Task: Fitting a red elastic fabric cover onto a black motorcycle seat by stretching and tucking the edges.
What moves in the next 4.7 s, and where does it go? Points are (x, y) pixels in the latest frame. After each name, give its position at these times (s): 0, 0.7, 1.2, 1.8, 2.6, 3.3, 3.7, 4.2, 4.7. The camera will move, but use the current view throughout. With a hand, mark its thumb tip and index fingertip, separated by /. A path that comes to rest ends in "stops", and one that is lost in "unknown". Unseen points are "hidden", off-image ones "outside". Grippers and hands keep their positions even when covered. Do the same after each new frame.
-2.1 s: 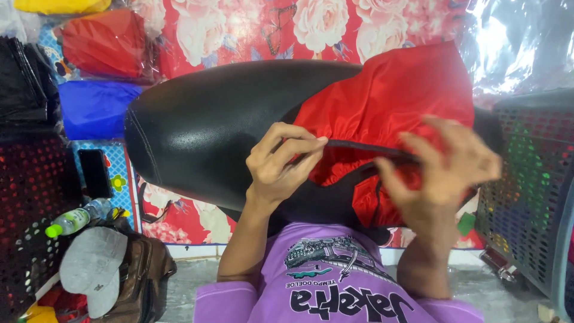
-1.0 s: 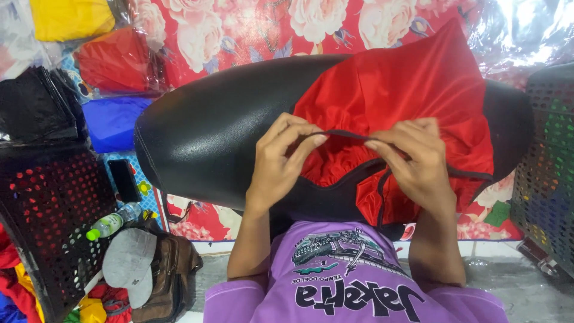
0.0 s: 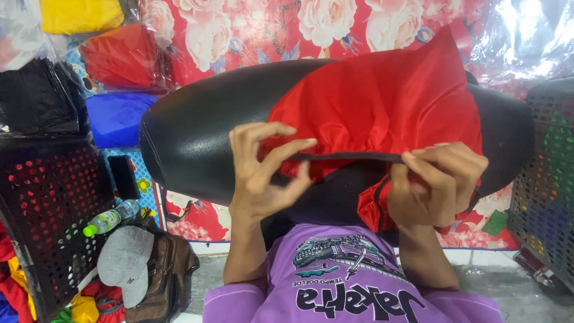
red fabric seat cover with black elastic trim: (386, 117) (386, 119) (386, 116) (384, 122) (378, 124) (381, 118) (374, 117) (376, 119) (385, 175)
left hand: (303, 164)/(309, 146) (322, 141)/(322, 142) (351, 140)/(353, 147) (323, 138)/(327, 139) (340, 144)/(335, 148) (320, 139)/(332, 136) (382, 158)/(392, 152) (337, 129)/(335, 131) (280, 163)/(279, 183)
right hand: (404, 148)/(405, 159) (404, 150)/(403, 155) (414, 152)/(416, 164) (463, 141)/(462, 151) (434, 156)/(430, 172) (424, 157)/(435, 162) (413, 168)/(427, 176) (511, 166)/(512, 175) (560, 180)/outside

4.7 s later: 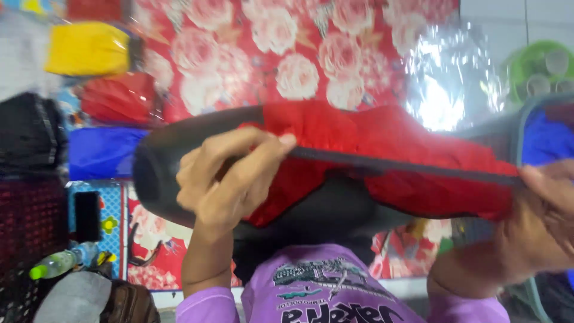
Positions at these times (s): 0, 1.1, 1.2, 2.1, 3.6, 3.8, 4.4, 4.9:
red fabric seat cover with black elastic trim: (368, 157) (318, 180) (317, 178) (326, 169) (323, 155) (320, 164) (320, 158) (321, 157)
left hand: (284, 135)/(286, 142) (312, 138)/(314, 135) (312, 137)/(313, 134) (314, 146)/(319, 140) (333, 152)/(332, 157) (311, 149)/(313, 154) (308, 157)/(308, 160) (309, 159)/(309, 164)
right hand: (506, 168)/(530, 167) (329, 168)/(337, 131) (338, 164)/(340, 137) (359, 159)/(354, 154) (364, 156)/(362, 154) (393, 154)/(393, 157) (386, 136)/(381, 129) (363, 147)/(357, 146)

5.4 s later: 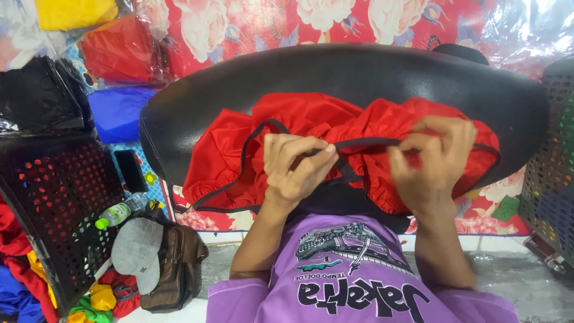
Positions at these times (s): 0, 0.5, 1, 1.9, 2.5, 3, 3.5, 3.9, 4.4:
red fabric seat cover with black elastic trim: (341, 145) (341, 144) (337, 145) (332, 150) (337, 146) (336, 155) (339, 153) (328, 149) (321, 148)
left hand: (329, 141)/(331, 151) (320, 142)/(319, 149) (319, 132)/(321, 139) (299, 137)/(308, 135) (382, 152)/(383, 155) (334, 146)/(329, 148) (309, 143)/(301, 147) (324, 146)/(320, 143) (318, 134)/(318, 150)
right hand: (406, 144)/(414, 151) (428, 132)/(422, 151) (402, 138)/(408, 130) (423, 146)/(421, 145) (401, 158)/(414, 172) (466, 150)/(463, 157) (515, 158)/(505, 167) (468, 141)/(470, 147) (427, 145)/(425, 154)

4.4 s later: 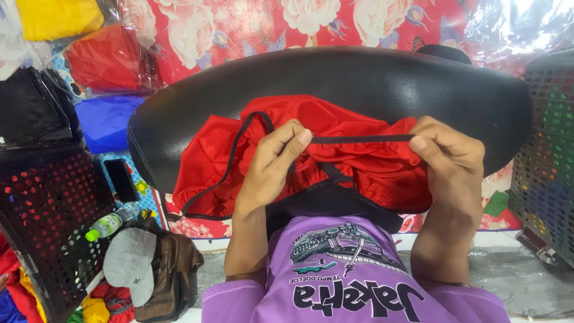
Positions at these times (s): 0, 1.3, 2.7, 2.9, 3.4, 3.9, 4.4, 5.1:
red fabric seat cover with black elastic trim: (309, 151) (323, 149) (302, 147) (302, 147) (307, 140) (326, 144) (319, 146) (310, 148)
left hand: (306, 137)/(307, 152) (328, 139)/(326, 148) (324, 147)/(328, 143) (292, 142)/(305, 140) (356, 158)/(368, 147) (319, 134)/(320, 139) (291, 140)/(287, 147) (311, 140)/(310, 144)
right hand: (413, 143)/(411, 153) (437, 137)/(433, 159) (374, 149)/(382, 139) (395, 149)/(408, 148) (393, 151)/(407, 164) (419, 146)/(425, 153) (447, 128)/(449, 134) (409, 146)/(407, 152)

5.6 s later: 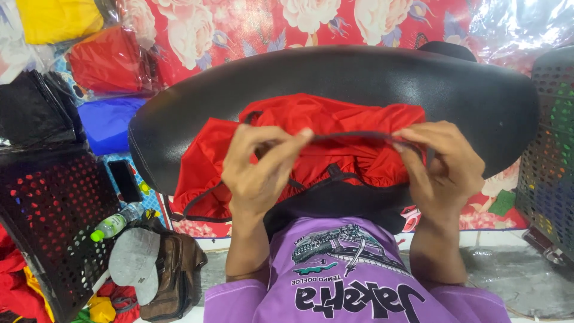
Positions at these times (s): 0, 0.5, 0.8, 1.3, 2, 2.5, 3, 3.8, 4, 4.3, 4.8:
red fabric seat cover with black elastic trim: (309, 148) (308, 140) (319, 140) (408, 139) (381, 139) (379, 141) (379, 142) (384, 139) (380, 135) (381, 134) (386, 132)
left hand: (307, 141)/(311, 137) (333, 139)/(340, 130) (321, 132)/(321, 139) (302, 162)/(295, 169) (281, 136)/(275, 145) (314, 150)/(319, 134) (314, 154)/(314, 155) (337, 141)/(347, 132) (323, 131)/(322, 137) (337, 145)/(334, 149) (353, 146)/(352, 153)
right hand: (395, 147)/(408, 134) (391, 154)/(397, 165) (402, 149)/(408, 162) (549, 171)/(542, 186) (481, 119)/(482, 125) (388, 148)/(382, 129) (411, 152)/(413, 162) (408, 163)/(421, 181) (394, 160)/(395, 170) (413, 155)/(416, 167) (407, 153)/(406, 166)

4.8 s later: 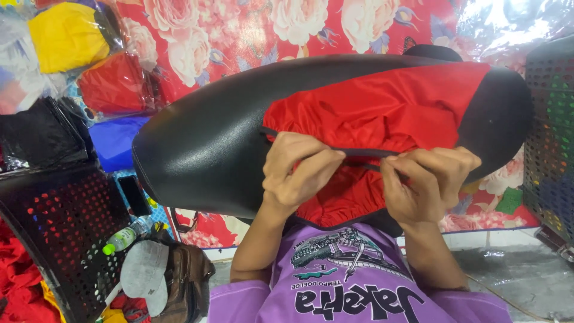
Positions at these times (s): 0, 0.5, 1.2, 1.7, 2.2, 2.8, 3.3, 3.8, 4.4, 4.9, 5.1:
red fabric seat cover with black elastic trim: (372, 130) (368, 134) (364, 130) (360, 124) (358, 123) (351, 120) (374, 119) (358, 107) (360, 111) stops
left hand: (340, 146)/(338, 152) (305, 139)/(303, 146) (297, 143)/(296, 146) (316, 145)/(316, 152) (299, 136)/(309, 139) (321, 138)/(317, 142) (298, 168)/(290, 173) (297, 148)/(289, 159) (286, 141)/(282, 144) (281, 142)/(277, 136) (309, 150)/(309, 140)
right hand: (397, 150)/(395, 164) (440, 144)/(438, 157) (434, 145)/(433, 144) (384, 142)/(382, 155) (390, 140)/(385, 144) (376, 149)/(389, 156) (482, 151)/(486, 174) (364, 158)/(379, 136) (408, 136)/(405, 147) (439, 131)/(437, 139) (397, 141)/(398, 128)

